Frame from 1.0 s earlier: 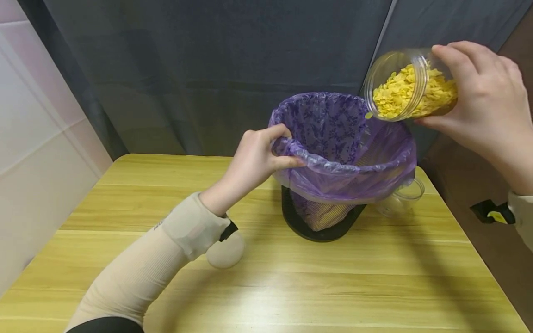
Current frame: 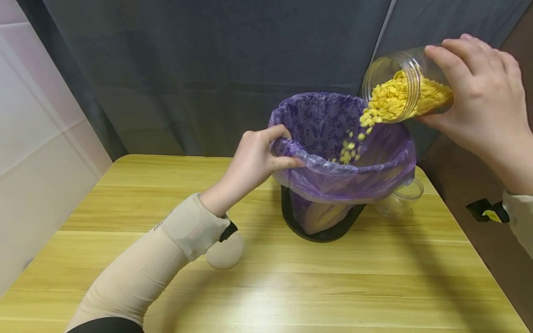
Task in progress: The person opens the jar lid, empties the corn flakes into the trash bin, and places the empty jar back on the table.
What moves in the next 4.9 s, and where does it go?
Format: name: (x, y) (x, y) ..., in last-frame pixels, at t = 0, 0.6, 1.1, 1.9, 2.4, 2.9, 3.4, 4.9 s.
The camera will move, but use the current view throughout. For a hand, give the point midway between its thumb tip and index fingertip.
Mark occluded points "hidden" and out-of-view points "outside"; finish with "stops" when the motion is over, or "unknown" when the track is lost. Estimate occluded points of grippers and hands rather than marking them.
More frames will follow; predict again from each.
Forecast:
clear plastic jar: (413, 84) (413, 82) (415, 79) (412, 76) (413, 70) (411, 67) (407, 66) (399, 70)
right hand: (415, 88) (415, 86) (417, 81) (411, 79) (417, 73) (418, 67) (414, 66) (402, 70)

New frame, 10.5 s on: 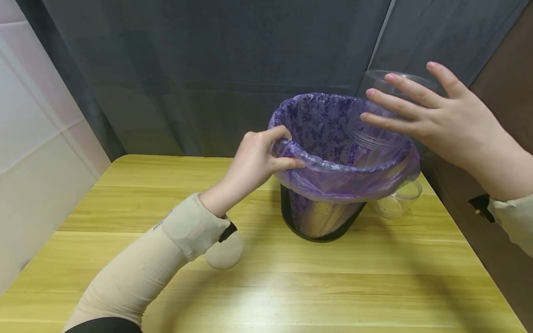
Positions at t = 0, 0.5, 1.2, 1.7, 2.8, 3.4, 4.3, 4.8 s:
clear plastic jar: (390, 110) (385, 108) (407, 93) (431, 92) (481, 100) (494, 123) (478, 155) (469, 169)
right hand: (383, 114) (384, 108) (412, 92) (430, 94) (477, 110) (488, 129) (471, 163) (460, 176)

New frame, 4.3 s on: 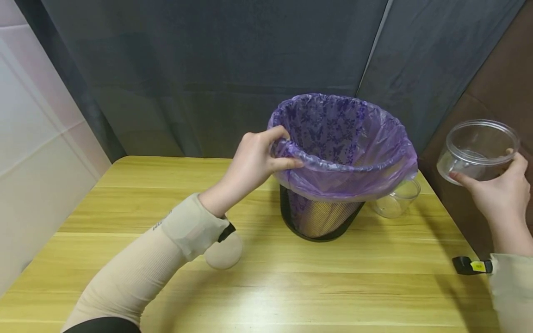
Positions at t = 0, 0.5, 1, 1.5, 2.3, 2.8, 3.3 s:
clear plastic jar: (476, 154) (466, 168) (459, 178) (453, 188) (440, 201) (433, 205) (433, 204)
right hand: (468, 162) (458, 175) (450, 187) (444, 196) (433, 208) (426, 211) (424, 212)

